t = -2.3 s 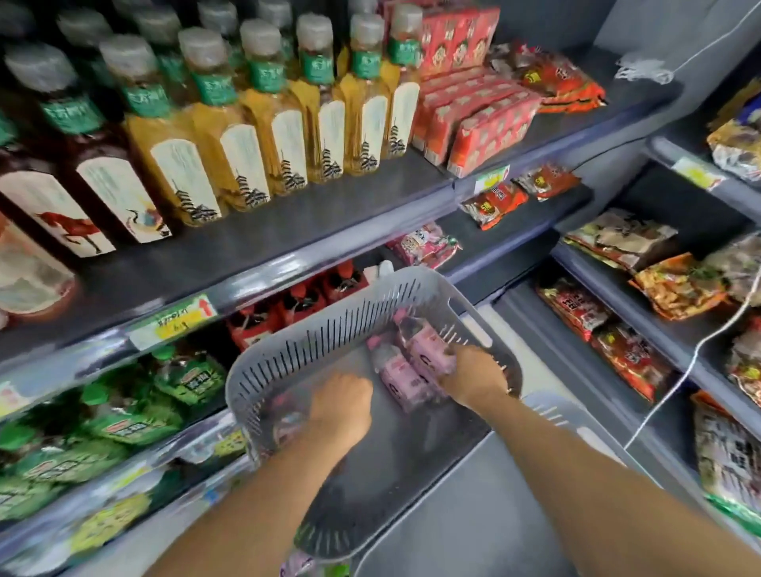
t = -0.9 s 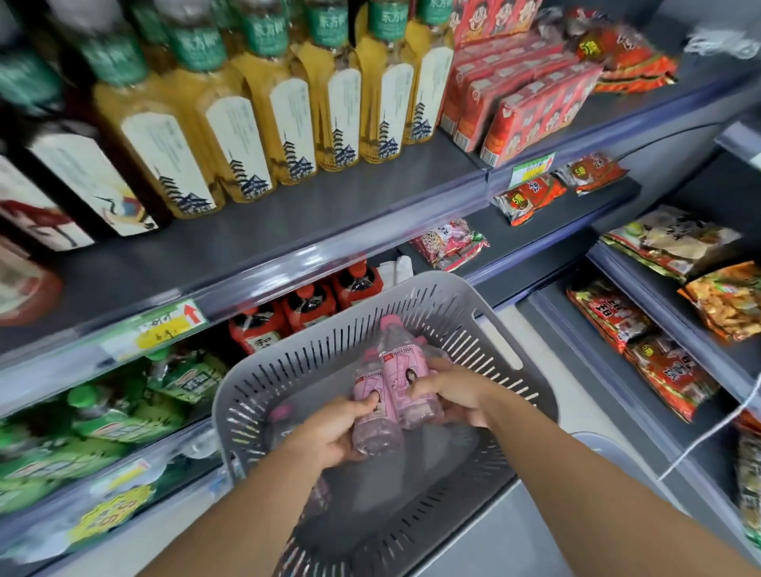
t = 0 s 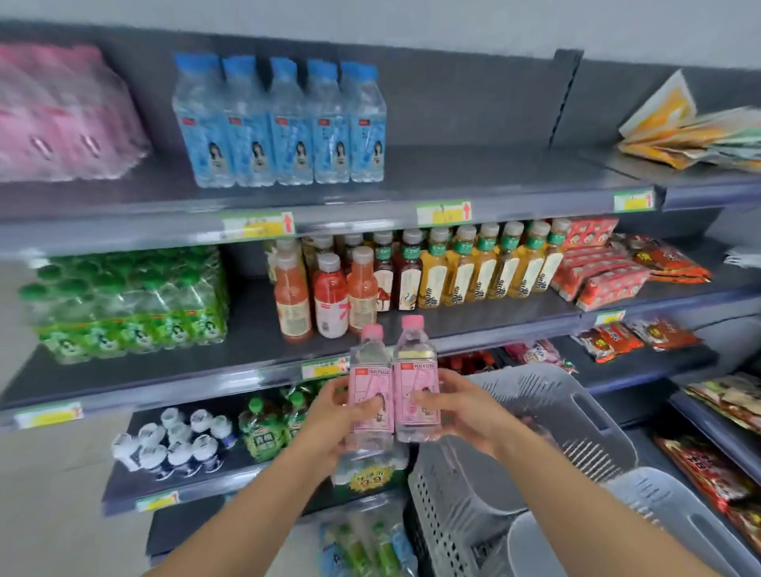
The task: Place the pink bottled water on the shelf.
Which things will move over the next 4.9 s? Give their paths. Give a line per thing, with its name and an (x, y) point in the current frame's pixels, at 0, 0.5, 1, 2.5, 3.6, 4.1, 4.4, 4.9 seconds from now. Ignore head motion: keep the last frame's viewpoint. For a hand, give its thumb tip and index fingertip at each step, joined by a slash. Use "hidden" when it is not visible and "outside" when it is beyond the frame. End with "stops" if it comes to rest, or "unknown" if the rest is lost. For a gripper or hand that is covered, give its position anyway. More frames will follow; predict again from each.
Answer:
pink bottled water: (416, 381) (250, 291) (79, 185) outside outside outside outside outside
pink bottled water: (371, 389) (173, 308) outside outside outside stops
left hand: (385, 401)/(365, 380) (194, 332)/(171, 304) outside outside outside outside outside (58, 190)/(44, 151)
right hand: (411, 404)/(410, 381) (237, 326)/(246, 287) (58, 221)/(84, 175) outside outside outside outside (166, 210)/(173, 203)

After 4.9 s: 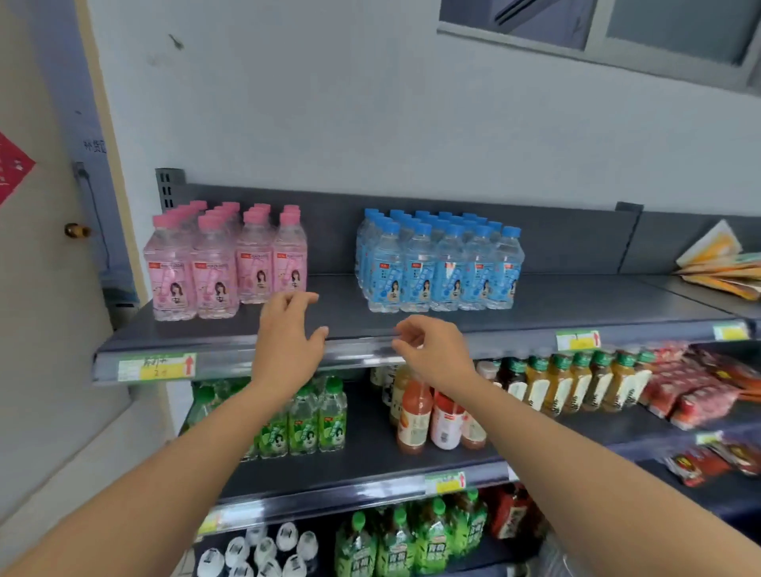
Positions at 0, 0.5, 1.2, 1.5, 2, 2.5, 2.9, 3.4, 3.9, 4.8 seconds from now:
pink bottled water: hidden hidden hidden outside outside outside outside (620, 520) (507, 464) (263, 306)
pink bottled water: hidden outside outside outside outside outside outside (638, 526) (542, 459) (317, 287)
left hand: (324, 325)/(315, 295) (544, 479)/(537, 450) (647, 571)/(632, 558) outside outside outside outside (631, 512)/(609, 509) (521, 449)/(492, 439) (276, 283)/(251, 282)
right hand: (395, 341)/(395, 334) (635, 491)/(625, 489) outside outside outside outside outside/(655, 576) (656, 540)/(641, 518) (561, 485)/(549, 454) (319, 307)/(324, 278)

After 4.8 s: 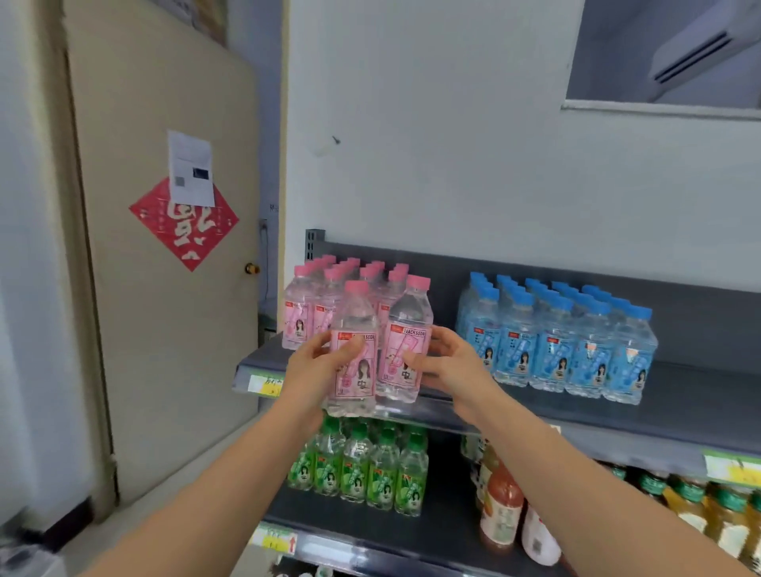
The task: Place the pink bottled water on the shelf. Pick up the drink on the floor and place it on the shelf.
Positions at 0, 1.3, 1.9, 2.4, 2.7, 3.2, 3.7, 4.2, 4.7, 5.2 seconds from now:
pink bottled water: (353, 350) (321, 308) (391, 314) stops
pink bottled water: (405, 340) (359, 317) stops
left hand: (365, 332)/(349, 328) (331, 301)/(322, 294) (356, 321)/(344, 296) (321, 338)/(283, 301) (308, 333)/(293, 319) (318, 335)/(289, 314) (371, 343)/(354, 308) outside outside outside
right hand: (401, 360)/(412, 333) (353, 308)/(365, 304) (383, 334)/(400, 308) (384, 343)/(396, 318) (382, 339)/(395, 316) (383, 340)/(414, 315) (451, 384)/(454, 368) outside outside outside

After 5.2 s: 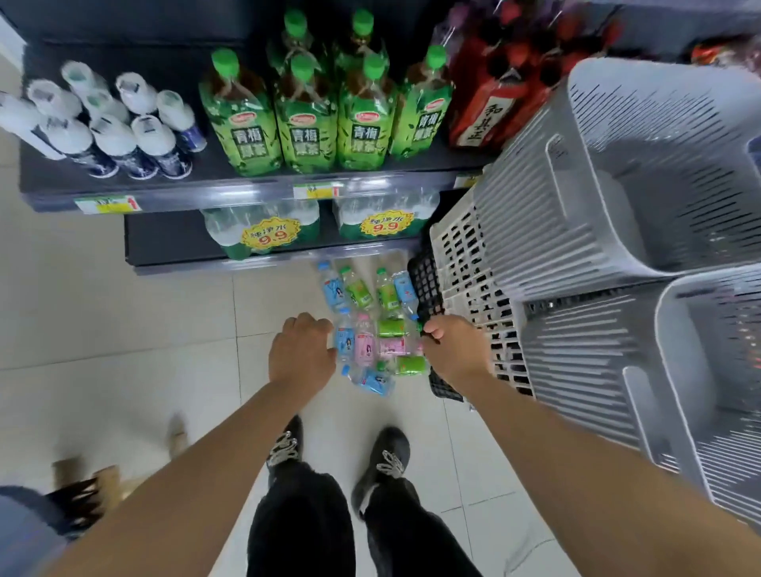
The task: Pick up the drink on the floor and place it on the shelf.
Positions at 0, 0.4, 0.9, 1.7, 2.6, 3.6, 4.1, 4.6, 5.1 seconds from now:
blue bottled water: (344, 340) (344, 340) (344, 340) (330, 339) (282, 208) hidden hidden hidden hidden
blue bottled water: (370, 379) (370, 379) (364, 376) (372, 380) (396, 235) hidden hidden hidden hidden
left hand: (332, 344)/(328, 324) (344, 355)/(336, 342) (344, 355)/(335, 345) (339, 355)/(332, 351) (321, 269)/(291, 233) unknown
right hand: (426, 337)/(423, 330) (396, 355)/(398, 353) (369, 384)/(376, 372) (368, 392)/(378, 375) (369, 260)/(409, 219) unknown

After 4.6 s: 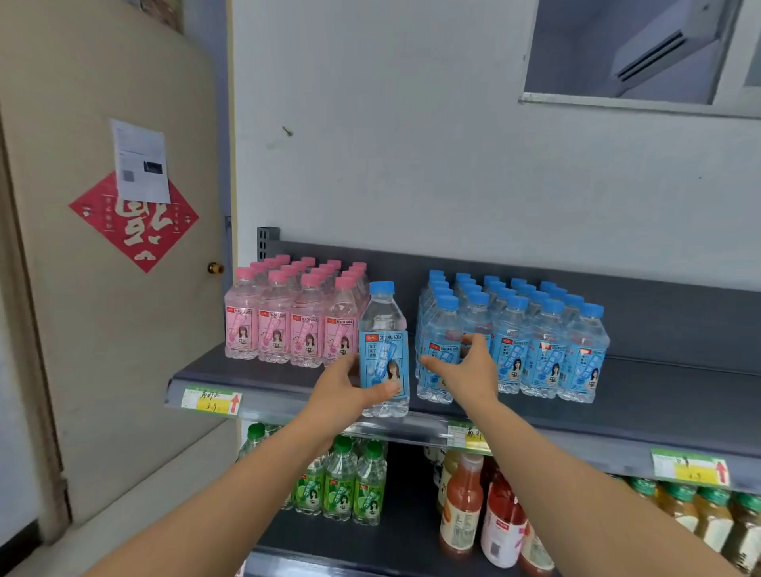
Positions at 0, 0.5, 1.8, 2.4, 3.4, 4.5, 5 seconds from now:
blue bottled water: (383, 350) (417, 349) (478, 353) stops
left hand: (399, 380)/(382, 356) (431, 383)/(414, 356) (446, 378)/(437, 350) (449, 406)/(434, 364) outside outside outside
right hand: (421, 355)/(455, 342) (453, 323)/(463, 335) (469, 360)/(493, 337) (506, 413)/(514, 392) outside outside outside

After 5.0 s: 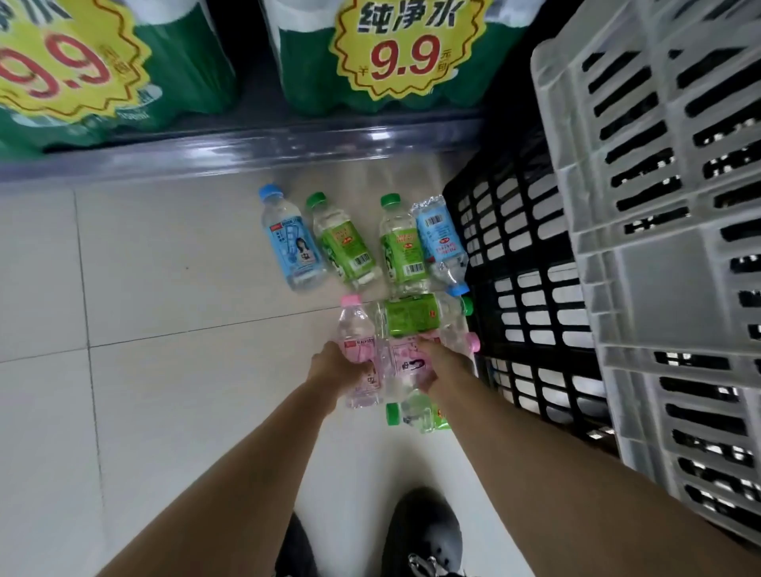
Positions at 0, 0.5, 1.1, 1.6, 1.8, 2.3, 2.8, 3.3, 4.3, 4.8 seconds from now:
pink bottled water: (358, 351) (355, 354) (5, 472) hidden hidden hidden hidden hidden hidden hidden
pink bottled water: (422, 356) (432, 348) (311, 428) hidden hidden hidden hidden hidden hidden hidden
left hand: (373, 366)/(357, 359) (362, 361)/(346, 360) (48, 530)/(66, 444) unknown
right hand: (403, 332)/(425, 356) (412, 333)/(438, 347) (201, 482)/(343, 327) unknown

